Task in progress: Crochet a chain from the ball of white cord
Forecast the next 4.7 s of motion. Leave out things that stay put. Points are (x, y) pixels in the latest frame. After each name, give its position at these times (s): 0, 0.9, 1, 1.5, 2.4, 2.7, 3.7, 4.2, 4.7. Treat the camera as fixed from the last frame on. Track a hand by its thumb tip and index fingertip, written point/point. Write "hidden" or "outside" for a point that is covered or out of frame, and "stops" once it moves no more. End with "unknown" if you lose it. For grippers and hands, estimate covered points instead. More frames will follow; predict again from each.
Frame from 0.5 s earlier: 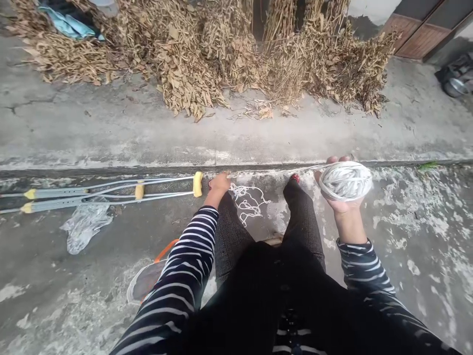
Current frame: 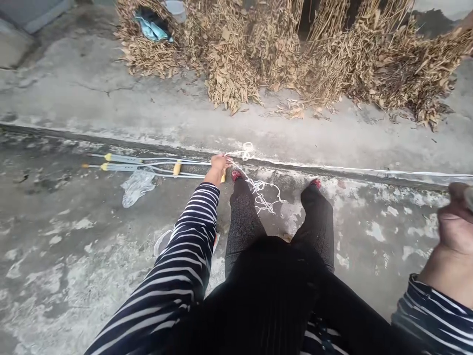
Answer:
ball of white cord: (371, 189) (374, 192) (374, 194) (398, 185) (368, 167) (380, 159) (384, 147) (395, 142) (364, 145)
left hand: (227, 158)/(229, 156) (343, 188)/(349, 186) (344, 189)/(347, 190) (317, 176)/(318, 182) (333, 170)/(329, 175) (332, 172)/(331, 173) (302, 175)/(296, 182) (298, 165)/(299, 157) (332, 160)/(330, 167)

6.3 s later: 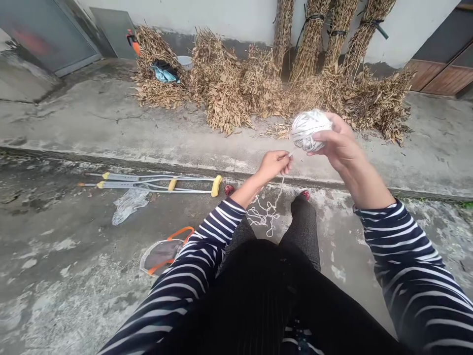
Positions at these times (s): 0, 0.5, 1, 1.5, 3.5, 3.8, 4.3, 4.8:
ball of white cord: (311, 131) (322, 120) (292, 156) (283, 187) hidden (326, 175) (332, 185) (335, 192)
left hand: (291, 159)/(292, 162) (285, 174)/(285, 177) (279, 173)/(276, 182) (277, 169)/(274, 177) unknown
right hand: (309, 139)/(313, 118) (314, 130)/(332, 106) (289, 167)/(291, 147) (285, 197)/(277, 174) unknown

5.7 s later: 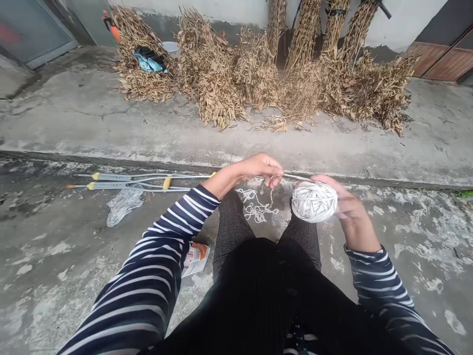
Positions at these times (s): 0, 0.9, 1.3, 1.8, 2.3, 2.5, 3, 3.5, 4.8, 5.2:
ball of white cord: (314, 201) (312, 197) (336, 162) (329, 156) (329, 154) (324, 157) (313, 149) (302, 127) (305, 124) (298, 121)
left hand: (286, 175)/(275, 182) (299, 186)/(301, 186) (284, 197)/(280, 203) (310, 172)/(311, 161) (308, 166)/(307, 172) (296, 174)/(295, 179) (280, 177)/(281, 180) (284, 146)/(286, 131) (279, 162)/(282, 162) (272, 164)/(274, 168)
right hand: (332, 210)/(313, 181) (318, 197)/(307, 184) (329, 171)/(341, 153) (335, 165)/(326, 146) (337, 159)/(321, 142) (332, 161)/(319, 144) (322, 155)/(308, 138) (307, 131)/(302, 117) (306, 132)/(306, 111) (291, 135)/(300, 109)

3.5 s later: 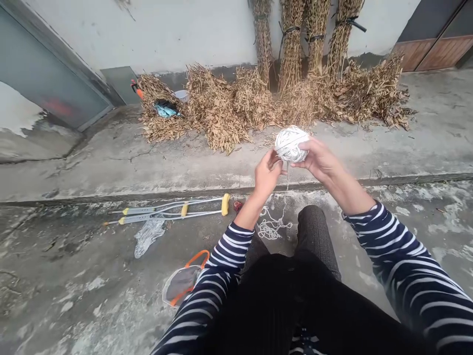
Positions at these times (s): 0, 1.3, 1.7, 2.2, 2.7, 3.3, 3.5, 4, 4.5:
ball of white cord: (292, 144) (293, 142) (288, 140) (285, 179) (288, 190) (295, 161) (300, 175) (300, 212) (306, 213)
left hand: (282, 162)/(281, 149) (281, 176)/(283, 177) (276, 179)/(278, 182) (276, 180)/(278, 183) (277, 184)/(279, 187) (289, 198)/(283, 204) (280, 194)/(275, 202) (275, 189)/(274, 189) (288, 216)/(286, 217)
right hand: (295, 148)/(291, 135) (294, 149)/(292, 131) (284, 152)/(288, 129) (289, 187)/(281, 171) (284, 199)/(283, 184) (300, 173)/(289, 159) (307, 185)/(294, 173) (305, 215)/(292, 204) (310, 208)/(295, 204)

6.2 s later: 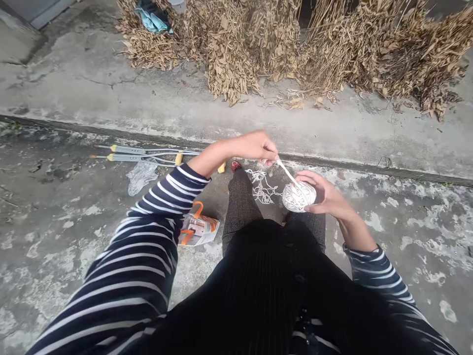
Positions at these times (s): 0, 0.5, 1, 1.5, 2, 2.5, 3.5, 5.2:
ball of white cord: (299, 196) (302, 193) (315, 184) (310, 187) (310, 194) (332, 161) (334, 129) hidden
left hand: (271, 154)/(270, 157) (292, 178)/(296, 174) (283, 185)/(280, 190) (295, 172)/(301, 163) (296, 172)/(294, 177) (299, 181)/(297, 185) (309, 149)/(310, 155) outside
right hand: (302, 210)/(297, 175) (309, 201)/(300, 178) (323, 193)/(314, 171) (318, 198)/(313, 171) (321, 203)/(313, 178) (333, 173)/(338, 150) (335, 138)/(348, 116) unknown

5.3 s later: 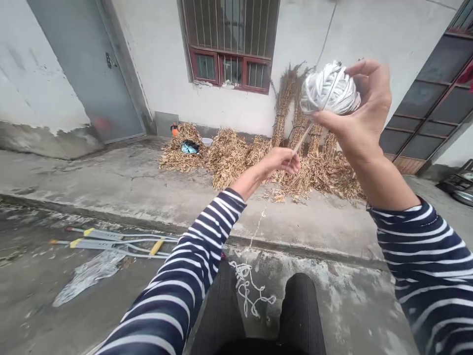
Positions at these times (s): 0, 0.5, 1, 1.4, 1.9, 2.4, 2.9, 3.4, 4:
ball of white cord: (330, 92) (289, 202) (286, 222) (324, 190) (336, 216) (355, 256) (328, 237) (305, 257) (294, 264)
left hand: (294, 160)/(296, 165) (281, 210)/(281, 217) (276, 227)/(276, 235) (261, 250)/(257, 256) unknown
right hand: (312, 117)/(342, 84) (287, 212)/(290, 197) (284, 232)/(286, 215) (325, 195)/(322, 181) unknown

